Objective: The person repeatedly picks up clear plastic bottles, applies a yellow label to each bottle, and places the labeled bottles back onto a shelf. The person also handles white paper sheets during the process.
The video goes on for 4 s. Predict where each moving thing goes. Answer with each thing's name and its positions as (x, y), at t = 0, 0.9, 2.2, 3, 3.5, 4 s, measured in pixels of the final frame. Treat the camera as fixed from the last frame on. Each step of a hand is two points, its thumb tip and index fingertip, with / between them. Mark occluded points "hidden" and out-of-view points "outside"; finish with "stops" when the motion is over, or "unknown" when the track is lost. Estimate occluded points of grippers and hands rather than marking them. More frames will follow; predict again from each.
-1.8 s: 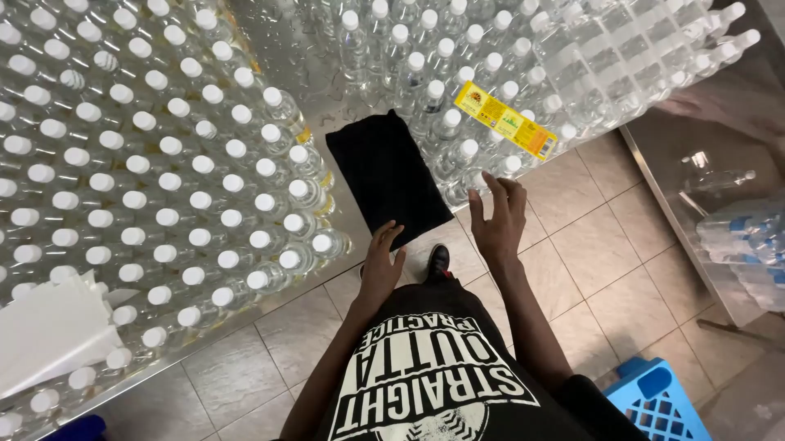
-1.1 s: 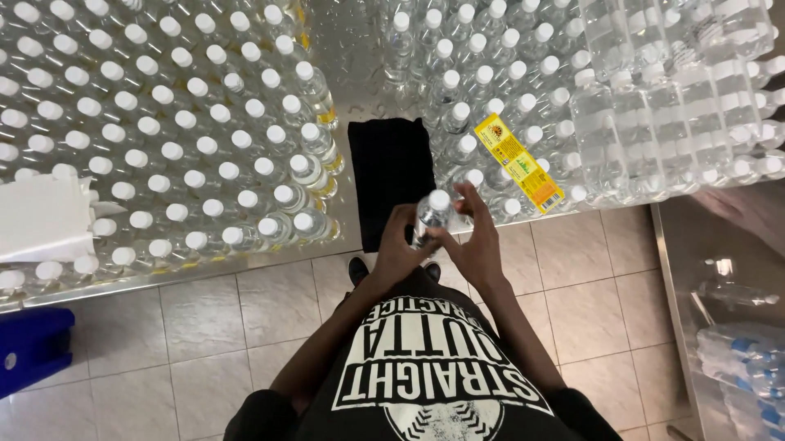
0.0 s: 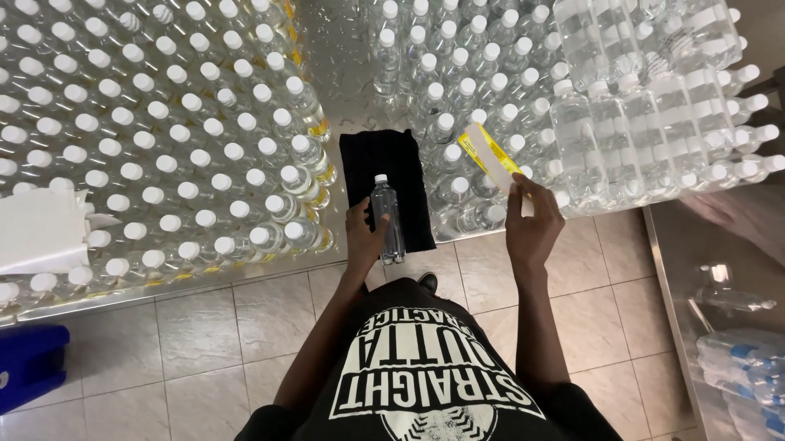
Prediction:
yellow label: (494, 160) (361, 236) (354, 251) (356, 255) (407, 213) (402, 232)
white label backing paper: hidden hidden hidden (345, 242) (55, 214) (50, 218)
left hand: (385, 215)/(366, 199) (347, 237)/(338, 223) (328, 245)/(330, 229) (315, 230)/(343, 223) outside unknown
right hand: (517, 185)/(515, 175) (351, 244)/(353, 226) (381, 237)/(382, 234) (366, 251)/(365, 245) (420, 224)/(419, 228) (428, 236)/(426, 227)

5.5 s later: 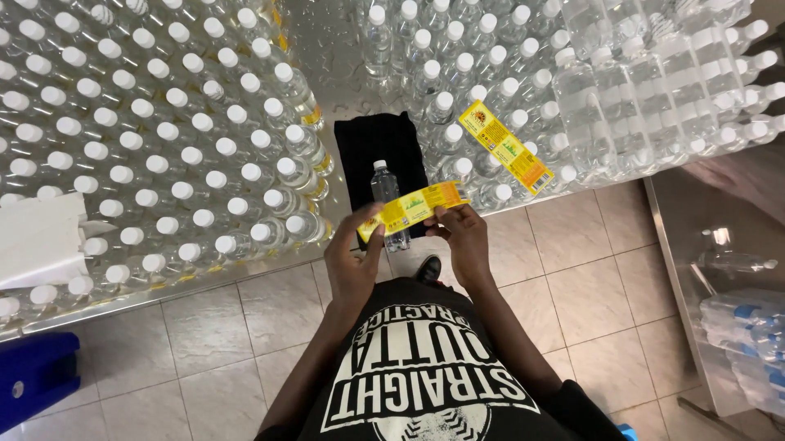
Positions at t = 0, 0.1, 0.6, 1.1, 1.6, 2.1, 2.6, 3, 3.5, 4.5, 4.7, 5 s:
clear plastic bottle with white cap: (388, 198) (388, 198) (388, 198) (388, 198) (388, 198) (386, 202) (383, 187) (372, 212) (377, 209) (469, 213) (446, 227) (406, 238)
yellow label: (411, 209) (413, 204) (393, 224) (395, 230) (394, 230) (391, 228) (403, 219) (403, 221) (407, 243) (419, 208) (410, 241) (394, 262)
left hand: (387, 229)/(381, 207) (401, 248)/(403, 237) (385, 230)/(380, 234) (387, 233)/(383, 239) (387, 233)/(383, 238) (386, 233)/(379, 234) (370, 220)/(362, 212) (365, 189)/(359, 182) (400, 207)/(384, 190) (434, 240)/(423, 206) (427, 251)/(412, 216) (419, 278)/(403, 243)
right hand: (437, 210)/(435, 210) (437, 211)/(435, 207) (414, 224)/(415, 226) (410, 227)/(415, 224) (409, 228)/(414, 224) (403, 228)/(413, 227) (400, 225)/(419, 204) (405, 234)/(433, 194) (400, 237)/(411, 194) (447, 227)/(471, 208) (415, 257)/(442, 222) (403, 266)/(409, 229)

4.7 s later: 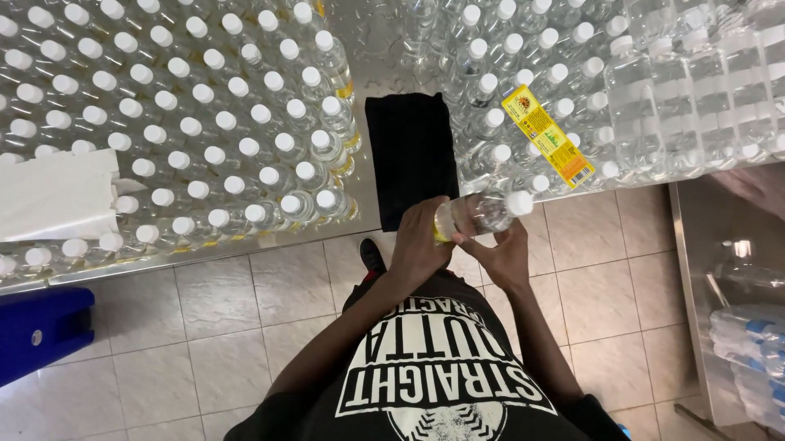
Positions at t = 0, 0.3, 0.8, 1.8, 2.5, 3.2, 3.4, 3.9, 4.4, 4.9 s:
clear plastic bottle with white cap: (481, 214) (437, 222) (360, 178) (351, 178) stops
yellow label: (442, 225) (422, 245) hidden hidden hidden hidden hidden hidden hidden hidden
clear plastic bottle with white cap: hidden hidden hidden (408, 37) (414, 186) stops
yellow label: (548, 137) (548, 137) (548, 137) (548, 137) (548, 137) (543, 135) (550, 136) (507, 171) (515, 190) (480, 169)
left hand: (457, 237)/(446, 200) (447, 263)/(431, 227) (388, 270)/(374, 247) (352, 267)/(363, 256) (341, 234)/(351, 269) (402, 239)/(416, 218) (412, 245)/(426, 230) (475, 162)/(467, 136) (496, 173)/(491, 164) (424, 157)/(421, 141)
right hand: (447, 241)/(476, 209) (433, 250)/(442, 213) (355, 195)/(362, 156) (397, 35)/(421, 2) (399, 173)/(420, 145) (537, 159)/(537, 135) (547, 163)/(538, 147) (527, 184)/(530, 166) (490, 188)/(504, 165) (522, 188)/(523, 186)

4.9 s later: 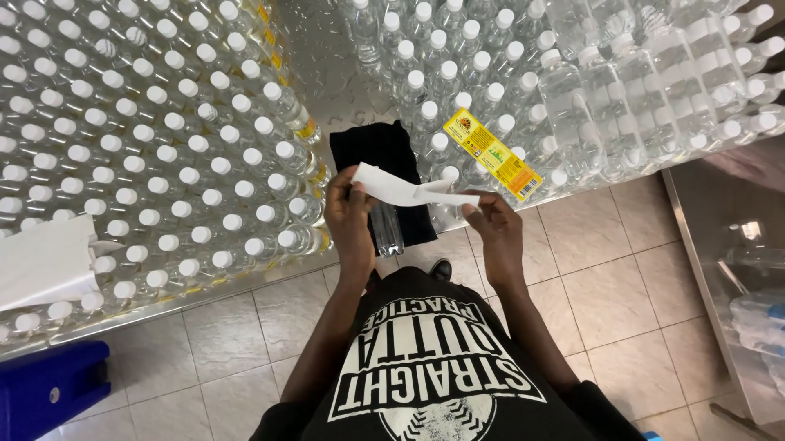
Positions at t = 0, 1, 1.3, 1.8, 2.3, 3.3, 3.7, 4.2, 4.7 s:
yellow label: (415, 192) (413, 209) (376, 230) (395, 186) (392, 208) (376, 230) (400, 239) (401, 218) (391, 230)
white label backing paper: hidden hidden (355, 221) (92, 243) (51, 244) stops
left hand: (363, 186)/(361, 171) (389, 214)/(407, 210) (327, 213)/(347, 220) outside/(12, 263) outside (339, 225)/(369, 207) (331, 230)/(377, 219) (387, 237)/(387, 223) (382, 235)/(376, 232)
right hand: (462, 205)/(465, 203) (391, 215)/(390, 206) (374, 220)/(374, 210) (422, 186)/(418, 190) (425, 211)/(424, 197) (386, 268)/(385, 243) (422, 225)/(422, 220) (422, 221)/(423, 220) (406, 222)/(413, 223)

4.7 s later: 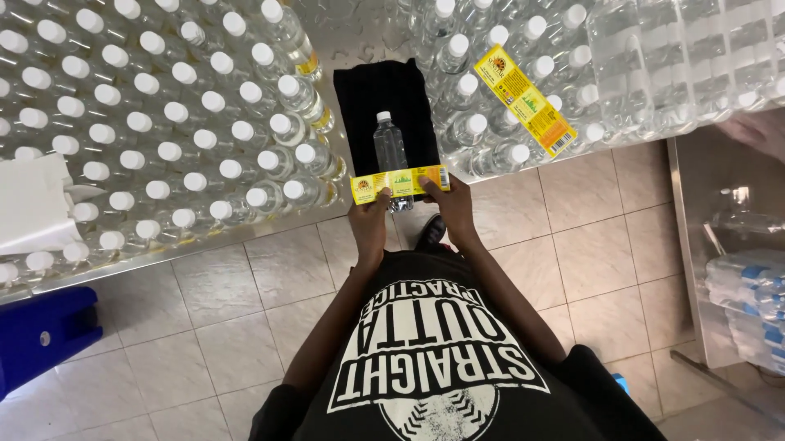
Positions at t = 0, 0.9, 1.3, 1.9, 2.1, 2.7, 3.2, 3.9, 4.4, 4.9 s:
clear plastic bottle with white cap: (391, 159) (391, 159) (390, 156) (395, 144) (385, 168) (374, 167) (418, 180) (481, 191) (445, 213) (387, 227)
yellow label: (400, 184) (396, 187) (393, 184) (412, 181) (422, 194) (409, 203) (435, 214) (424, 173) (405, 219) (354, 239)
left hand: (392, 190)/(385, 186) (390, 192)/(386, 196) (388, 191)/(383, 193) (368, 186)/(361, 180) (370, 177)/(359, 144) (391, 155)/(373, 142) (442, 185)/(422, 153) (464, 237)/(461, 192) (424, 236)/(416, 190) (378, 267)/(368, 222)
right hand: (418, 177)/(424, 177) (413, 180)/(416, 179) (406, 182)/(415, 179) (414, 190)/(436, 164) (419, 220)/(441, 169) (394, 209)/(418, 164) (443, 220)/(451, 174) (501, 192)/(529, 174) (438, 230)/(467, 190) (377, 249)/(388, 204)

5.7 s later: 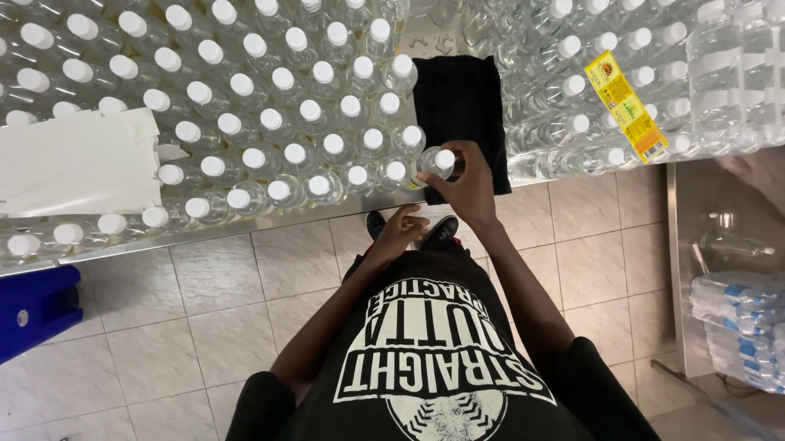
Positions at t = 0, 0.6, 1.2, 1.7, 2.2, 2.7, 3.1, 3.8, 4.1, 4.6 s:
clear plastic bottle with white cap: (540, 164) (540, 164) (540, 164) (540, 142) (538, 154) (459, 149) (506, 147) stops
yellow label: (624, 107) (624, 107) (624, 107) (624, 107) (624, 107) (624, 107) (630, 102) (632, 86) (620, 132) (617, 157)
left hand: (426, 225)/(422, 208) (425, 222)/(423, 207) (423, 224)/(423, 215) (440, 234)/(442, 222) (472, 237)/(474, 224) (467, 228)/(467, 214) (510, 218)/(512, 203) (531, 197)/(536, 181) (573, 138)/(561, 102) (594, 150)/(583, 136)
right hand: (418, 176)/(444, 149) (414, 188)/(430, 159) (495, 153)/(519, 129) (519, 141)/(569, 118) (528, 131)/(580, 124) (441, 117)/(459, 104) (600, 106)/(612, 87) (607, 98)/(614, 101) (605, 139)/(619, 123) (587, 160)/(614, 134)

